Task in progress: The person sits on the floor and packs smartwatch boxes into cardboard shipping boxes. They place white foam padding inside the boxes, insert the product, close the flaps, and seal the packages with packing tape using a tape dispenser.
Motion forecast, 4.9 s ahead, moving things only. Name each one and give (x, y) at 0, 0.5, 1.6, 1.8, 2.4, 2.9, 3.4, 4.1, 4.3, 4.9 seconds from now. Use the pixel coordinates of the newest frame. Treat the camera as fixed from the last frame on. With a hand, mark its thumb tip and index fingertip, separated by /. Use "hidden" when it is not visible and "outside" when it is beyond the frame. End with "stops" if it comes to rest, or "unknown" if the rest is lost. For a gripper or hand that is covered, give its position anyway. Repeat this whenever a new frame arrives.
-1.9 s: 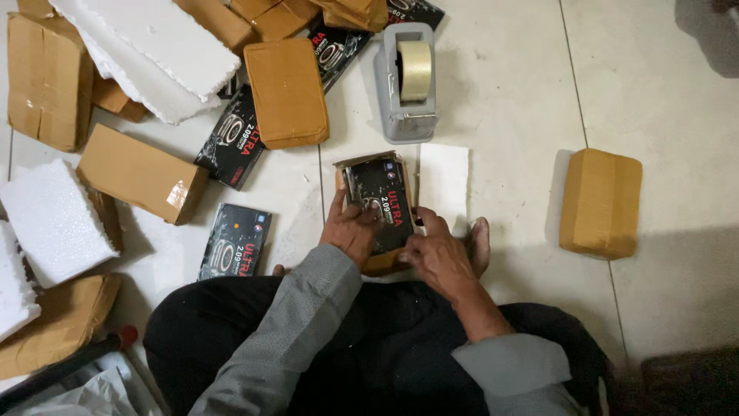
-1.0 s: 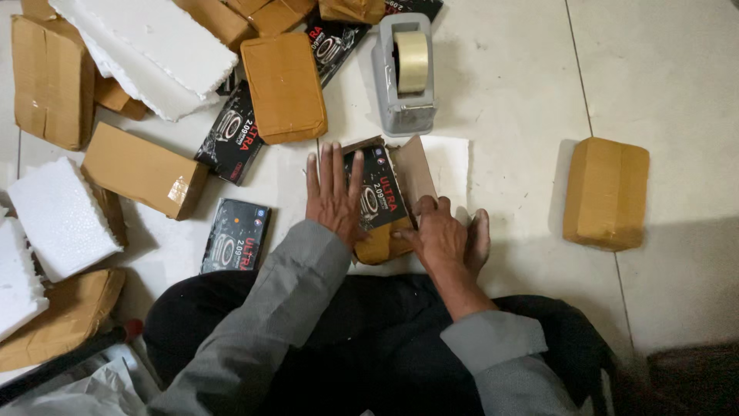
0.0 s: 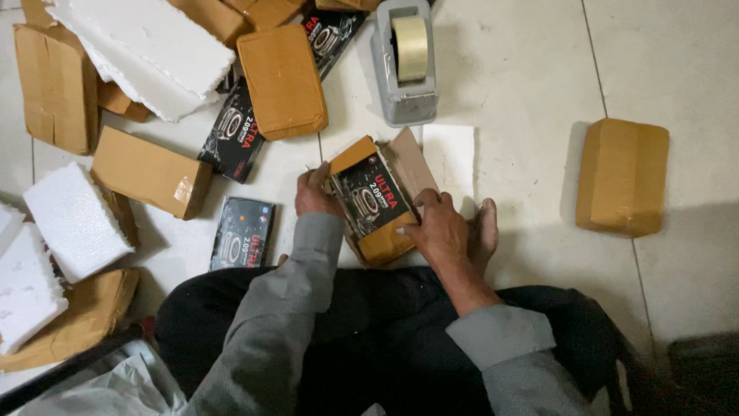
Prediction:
brown cardboard shipping box: (375, 201) (376, 199) (378, 213) (377, 212) (382, 207) (386, 239) (380, 250) (398, 225) (406, 216) (377, 190)
black Ultra smartwatch box: (372, 196) (373, 197) (371, 222) (373, 219) (380, 210) (379, 243) (368, 253) (391, 224) (399, 216) (375, 188)
left hand: (328, 198)/(326, 165) (329, 171)/(327, 171) (367, 186)/(356, 161) (366, 177)/(344, 151) (368, 194)/(364, 192) (373, 218)/(366, 190) (362, 195)/(350, 177) (401, 265)/(357, 196) (395, 261)/(379, 199) (365, 215)/(367, 186)
right hand: (400, 232)/(419, 205) (401, 231)/(418, 204) (381, 246)/(384, 205) (397, 244)/(387, 204) (394, 212)/(415, 185) (394, 211)/(405, 150) (378, 205)/(389, 181) (414, 171)/(428, 156) (423, 166)/(441, 153) (394, 147)/(407, 141)

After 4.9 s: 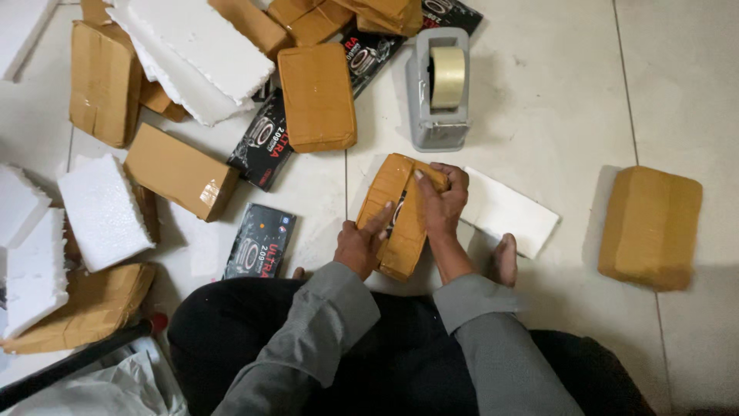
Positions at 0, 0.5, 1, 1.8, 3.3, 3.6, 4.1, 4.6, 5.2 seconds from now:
left hand: (384, 239)/(388, 210) (404, 239)/(382, 197) (400, 239)/(352, 225) (390, 201)/(368, 190) (399, 218)/(377, 164) (411, 217)/(392, 166) (425, 244)/(388, 199) (405, 259)/(406, 217) (432, 268)/(405, 222)
right hand: (420, 175)/(433, 169) (397, 170)/(419, 152) (384, 181)/(423, 157) (390, 181)/(424, 157) (407, 185)/(434, 153) (410, 185)/(418, 158) (404, 175)/(416, 155) (406, 173)/(417, 156) (391, 204)/(427, 157)

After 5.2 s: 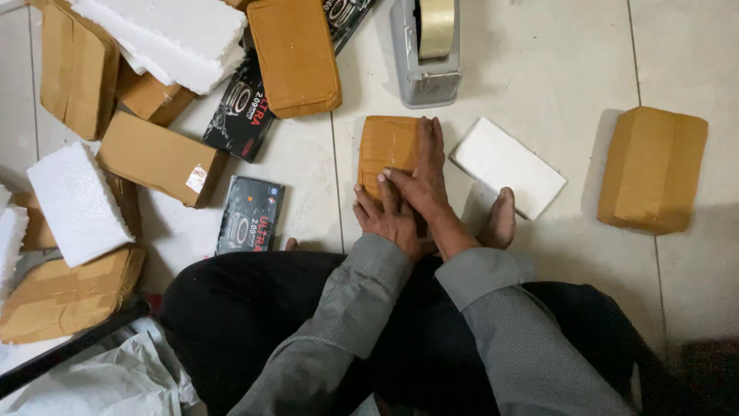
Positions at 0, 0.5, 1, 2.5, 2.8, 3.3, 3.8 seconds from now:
strip of clear tape: hidden hidden hidden (433, 56) (422, 64) (417, 115) (419, 171)
left hand: (430, 237)/(402, 189) (424, 243)/(409, 191) (423, 245)/(405, 186) (422, 241)/(410, 188) (421, 241)/(409, 188) (428, 242)/(412, 189) (424, 239)/(422, 194)
right hand: (388, 171)/(425, 119) (403, 162)/(401, 137) (398, 150)/(422, 121) (442, 42)/(452, 48) (430, 59)/(436, 66) (418, 118)/(423, 130) (422, 171)/(429, 169)

